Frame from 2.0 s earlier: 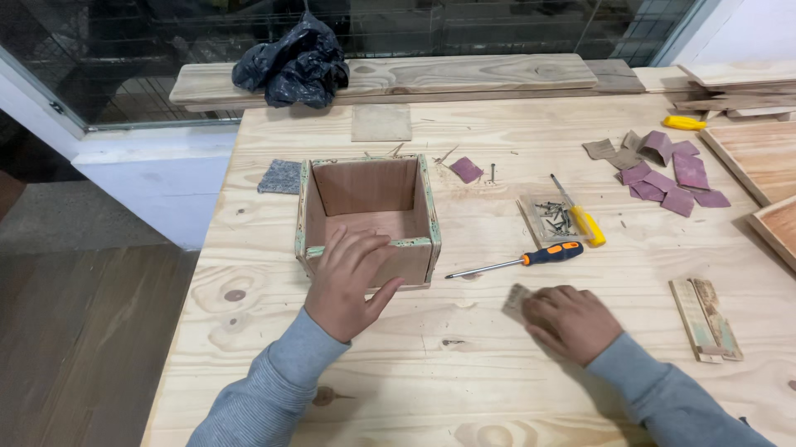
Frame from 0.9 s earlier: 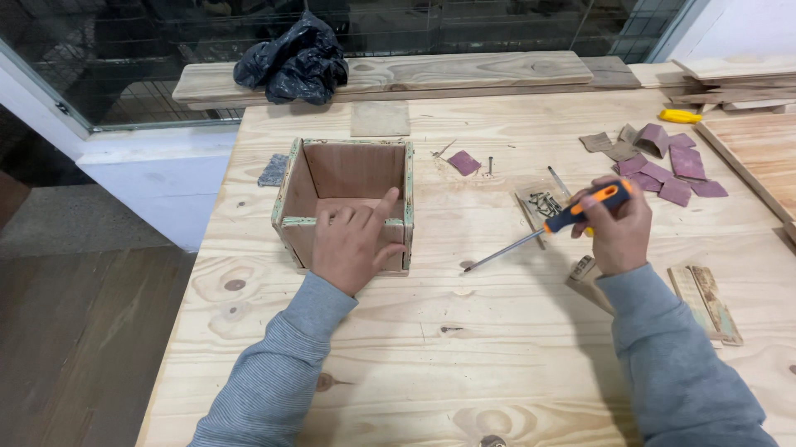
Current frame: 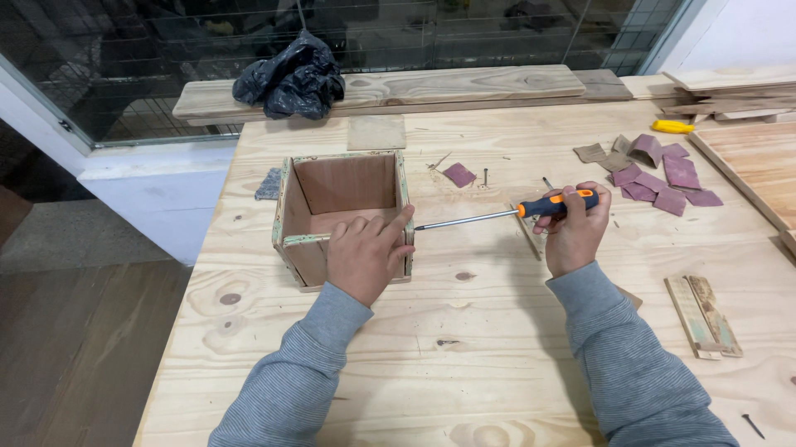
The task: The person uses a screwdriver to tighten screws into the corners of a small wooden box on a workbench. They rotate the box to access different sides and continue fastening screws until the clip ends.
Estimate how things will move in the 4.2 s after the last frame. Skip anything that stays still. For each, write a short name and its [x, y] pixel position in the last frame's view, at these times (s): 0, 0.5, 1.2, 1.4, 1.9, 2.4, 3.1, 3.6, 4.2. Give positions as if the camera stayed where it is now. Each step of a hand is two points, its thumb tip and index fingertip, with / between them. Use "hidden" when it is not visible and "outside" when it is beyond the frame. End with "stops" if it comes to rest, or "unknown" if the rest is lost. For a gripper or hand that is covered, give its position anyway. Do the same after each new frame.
small wooden box: [345, 216] [343, 217] [341, 217] [342, 219] [341, 217] [337, 217] [331, 217] stops
black and orange screwdriver: [520, 211] [520, 214] [518, 214] [517, 217] [518, 223] [510, 230] [503, 254] [495, 265] [502, 226]
left hand: [415, 248]/[412, 210] [413, 249]/[411, 211] [409, 251]/[414, 216] [408, 252]/[415, 235] [418, 241]/[412, 233] [414, 243]/[410, 236] [395, 252]/[395, 240] [392, 260]/[388, 227] [401, 251]/[392, 218]
right hand: [570, 188]/[584, 186] [571, 191]/[586, 189] [570, 194]/[584, 189] [568, 200]/[581, 193] [569, 217]/[578, 199] [560, 220]/[551, 215] [562, 254]/[554, 241] [551, 273]/[545, 258] [546, 233]/[556, 212]

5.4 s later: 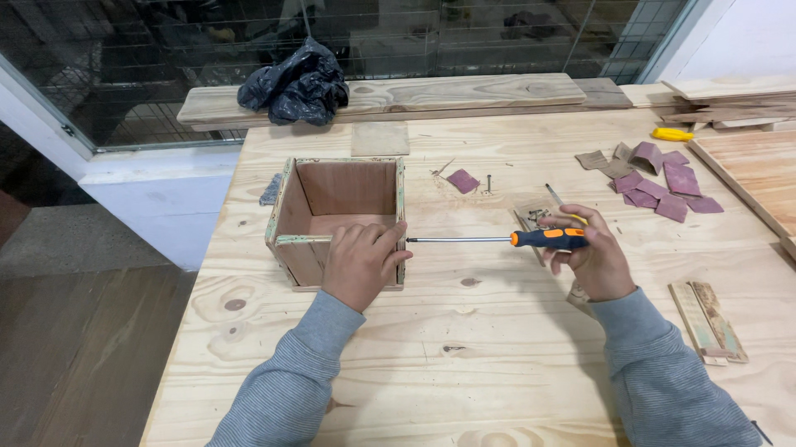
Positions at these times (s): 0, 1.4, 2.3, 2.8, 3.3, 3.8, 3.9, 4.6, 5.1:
small wooden box: [338, 221] [338, 222] [337, 222] [337, 222] [338, 225] [337, 224] [337, 224] [337, 226] [324, 258]
black and orange screwdriver: [514, 238] [516, 237] [513, 248] [506, 248] [468, 263] [481, 247] [481, 247] [483, 243] [484, 236]
left hand: [412, 254]/[403, 227] [410, 252]/[405, 228] [407, 250]/[409, 231] [408, 244]/[410, 237] [410, 245]/[413, 238] [408, 254]/[403, 226] [409, 254]/[403, 225] [421, 265]/[386, 238] [408, 289]/[379, 266]
right hand: [588, 229]/[564, 209] [571, 249]/[570, 214] [566, 234]/[545, 238] [540, 257]/[545, 240] [461, 274]/[461, 262] [416, 235]/[413, 246] [421, 237]/[421, 241] [505, 254]/[505, 237] [521, 244]/[526, 222]

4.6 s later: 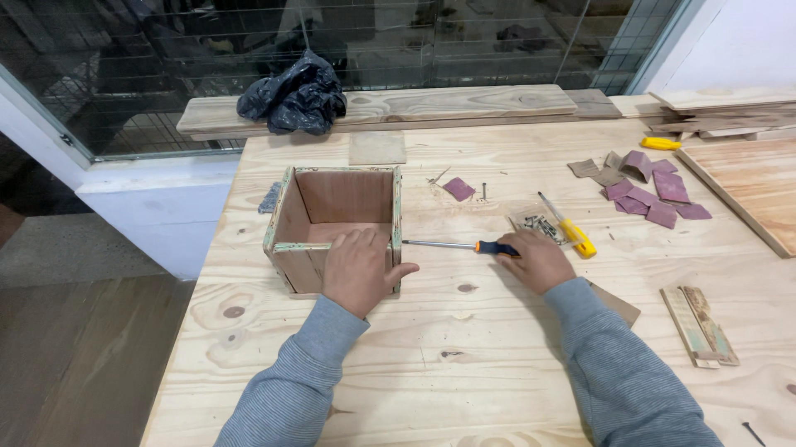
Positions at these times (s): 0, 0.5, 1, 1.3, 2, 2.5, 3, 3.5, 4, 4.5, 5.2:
small wooden box: [335, 230] [321, 261] stops
black and orange screwdriver: [478, 247] [478, 240] [487, 205] stops
left hand: [417, 268]/[382, 242] [404, 291]/[376, 269] [409, 284]/[387, 230] [402, 284]/[387, 230] stops
right hand: [500, 258]/[500, 242] [514, 247]/[519, 226] [542, 192]/[539, 190] [541, 195]/[539, 192] [544, 195]/[543, 192] [548, 193]/[548, 191] [547, 194]/[548, 191] [546, 194]/[547, 191] [534, 209]/[536, 185] [547, 188]/[522, 196] [551, 190]/[534, 187]

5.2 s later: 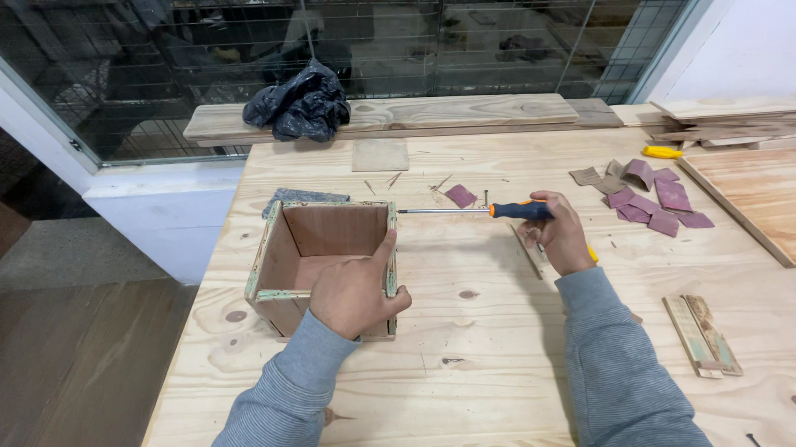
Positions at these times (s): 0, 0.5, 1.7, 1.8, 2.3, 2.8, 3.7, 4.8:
black and orange screwdriver: [491, 211] [491, 216] [495, 211] [495, 214] [496, 210] [498, 207] [438, 246] [438, 246]
right hand: [551, 198]/[534, 195] [543, 204]/[526, 211] [550, 214]/[539, 192] [554, 203]/[532, 204] [548, 214]/[547, 186] [537, 213]/[536, 200] [401, 201]/[399, 223] [470, 264]/[480, 241]

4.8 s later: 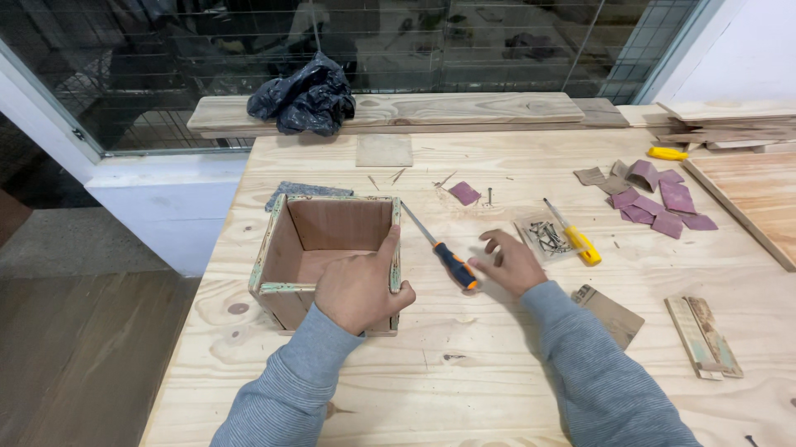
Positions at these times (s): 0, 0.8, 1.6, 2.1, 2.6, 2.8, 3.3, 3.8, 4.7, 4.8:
black and orange screwdriver: [438, 247] [490, 224] [495, 215] [496, 214] [496, 214] [496, 220] [499, 237] [502, 236] [502, 242] [504, 243]
left hand: [403, 287]/[392, 231] [403, 288]/[393, 232] [403, 288]/[393, 232] [403, 288]/[393, 231] [402, 291]/[393, 233] [376, 305]/[382, 236] [364, 307]/[374, 230] [369, 308]/[373, 234] stops
right hand: [473, 262]/[482, 239] [531, 218]/[540, 208] [539, 215]/[547, 204] [540, 215]/[548, 203] [540, 216]/[548, 203] [537, 222]/[545, 209] [525, 240]/[530, 234] [527, 242]/[533, 238] [529, 240]/[527, 252] [531, 240]/[528, 252]

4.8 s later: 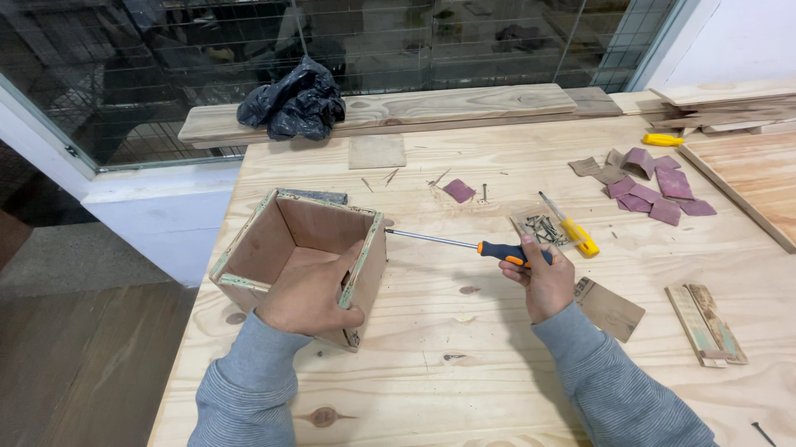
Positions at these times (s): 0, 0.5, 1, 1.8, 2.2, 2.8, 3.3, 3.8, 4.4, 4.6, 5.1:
right hand: [525, 236]/[523, 248] [524, 237]/[527, 250] [517, 252]/[523, 259] [548, 238]/[520, 242] [536, 247]/[526, 235] [534, 246]/[529, 235] [530, 253]/[526, 237] [537, 238]/[515, 254] [526, 248]/[522, 235] [530, 250]/[526, 239] [525, 254]/[536, 231]

